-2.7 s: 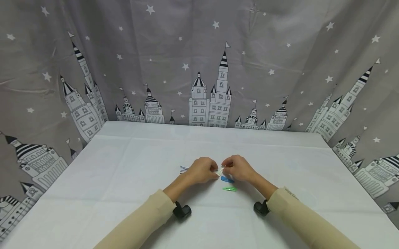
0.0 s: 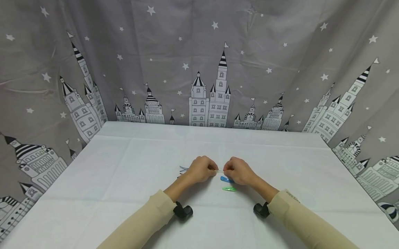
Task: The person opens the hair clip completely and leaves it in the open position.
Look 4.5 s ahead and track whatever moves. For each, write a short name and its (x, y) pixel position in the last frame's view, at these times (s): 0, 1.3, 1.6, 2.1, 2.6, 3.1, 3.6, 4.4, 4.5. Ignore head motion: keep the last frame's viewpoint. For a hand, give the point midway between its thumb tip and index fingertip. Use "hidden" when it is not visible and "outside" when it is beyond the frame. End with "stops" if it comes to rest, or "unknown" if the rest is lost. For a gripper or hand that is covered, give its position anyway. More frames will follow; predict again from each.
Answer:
pale yellow hair clip: (220, 172) (216, 175) (214, 181) (215, 184) (214, 188) (215, 190) (214, 191) (213, 185) (212, 184)
left hand: (210, 171) (206, 176) (204, 182) (204, 185) (205, 189) (205, 191) (204, 191) (201, 186) (200, 184)
right hand: (217, 172) (211, 177) (209, 184) (210, 187) (210, 191) (210, 194) (209, 193) (209, 187) (208, 185)

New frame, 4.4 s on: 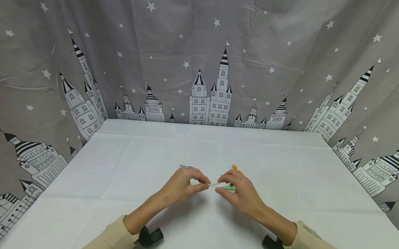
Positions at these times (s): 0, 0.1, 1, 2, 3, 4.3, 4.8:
pale yellow hair clip: (213, 185) (212, 184) (205, 167) (204, 168) (205, 168) (208, 168) hidden
left hand: (201, 185) (201, 184) (194, 167) (194, 167) (193, 167) (197, 162) (211, 168)
right hand: (209, 186) (209, 185) (200, 168) (200, 168) (201, 169) (208, 164) (220, 166)

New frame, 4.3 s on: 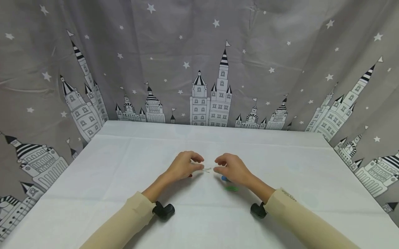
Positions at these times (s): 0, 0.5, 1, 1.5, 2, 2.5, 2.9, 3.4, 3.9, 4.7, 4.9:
left hand: (196, 163) (210, 169) (214, 172) (216, 176) (217, 177) (217, 178) (216, 179) (217, 180) (217, 180) (216, 174) (214, 174)
right hand: (207, 166) (219, 168) (226, 172) (226, 177) (227, 181) (227, 181) (226, 182) (226, 182) (227, 182) (224, 175) (221, 175)

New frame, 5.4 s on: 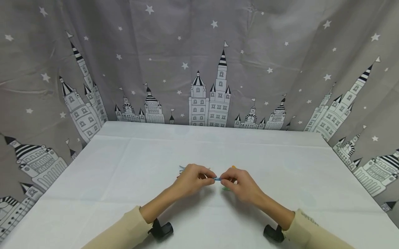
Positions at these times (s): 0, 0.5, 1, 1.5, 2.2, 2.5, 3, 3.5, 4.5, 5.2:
bright blue hair clip: (218, 179) (213, 186) (212, 190) (210, 194) (209, 186) (206, 183) (202, 177) stops
left hand: (208, 180) (203, 187) (203, 191) (200, 194) (199, 186) (196, 185) (192, 179) (190, 175) stops
right hand: (213, 181) (208, 188) (208, 191) (206, 193) (204, 189) (202, 184) (199, 179) stops

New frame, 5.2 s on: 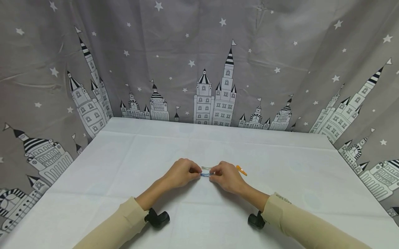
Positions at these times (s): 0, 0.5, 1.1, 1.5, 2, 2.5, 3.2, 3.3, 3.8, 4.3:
left hand: (194, 174) (194, 175) (194, 174) (196, 171) (216, 181) (223, 183) (222, 186) stops
right hand: (202, 176) (202, 176) (203, 175) (208, 176) (225, 181) (231, 185) (231, 189) stops

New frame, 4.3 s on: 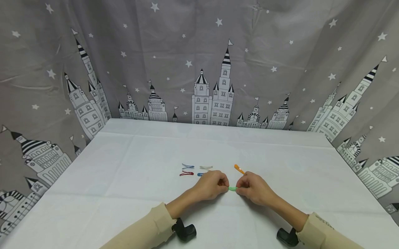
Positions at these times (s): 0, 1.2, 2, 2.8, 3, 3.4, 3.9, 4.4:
green hair clip: (233, 189) (231, 181) (225, 170) stops
left hand: (220, 188) (221, 181) (215, 171) stops
right hand: (229, 190) (226, 181) (219, 172) stops

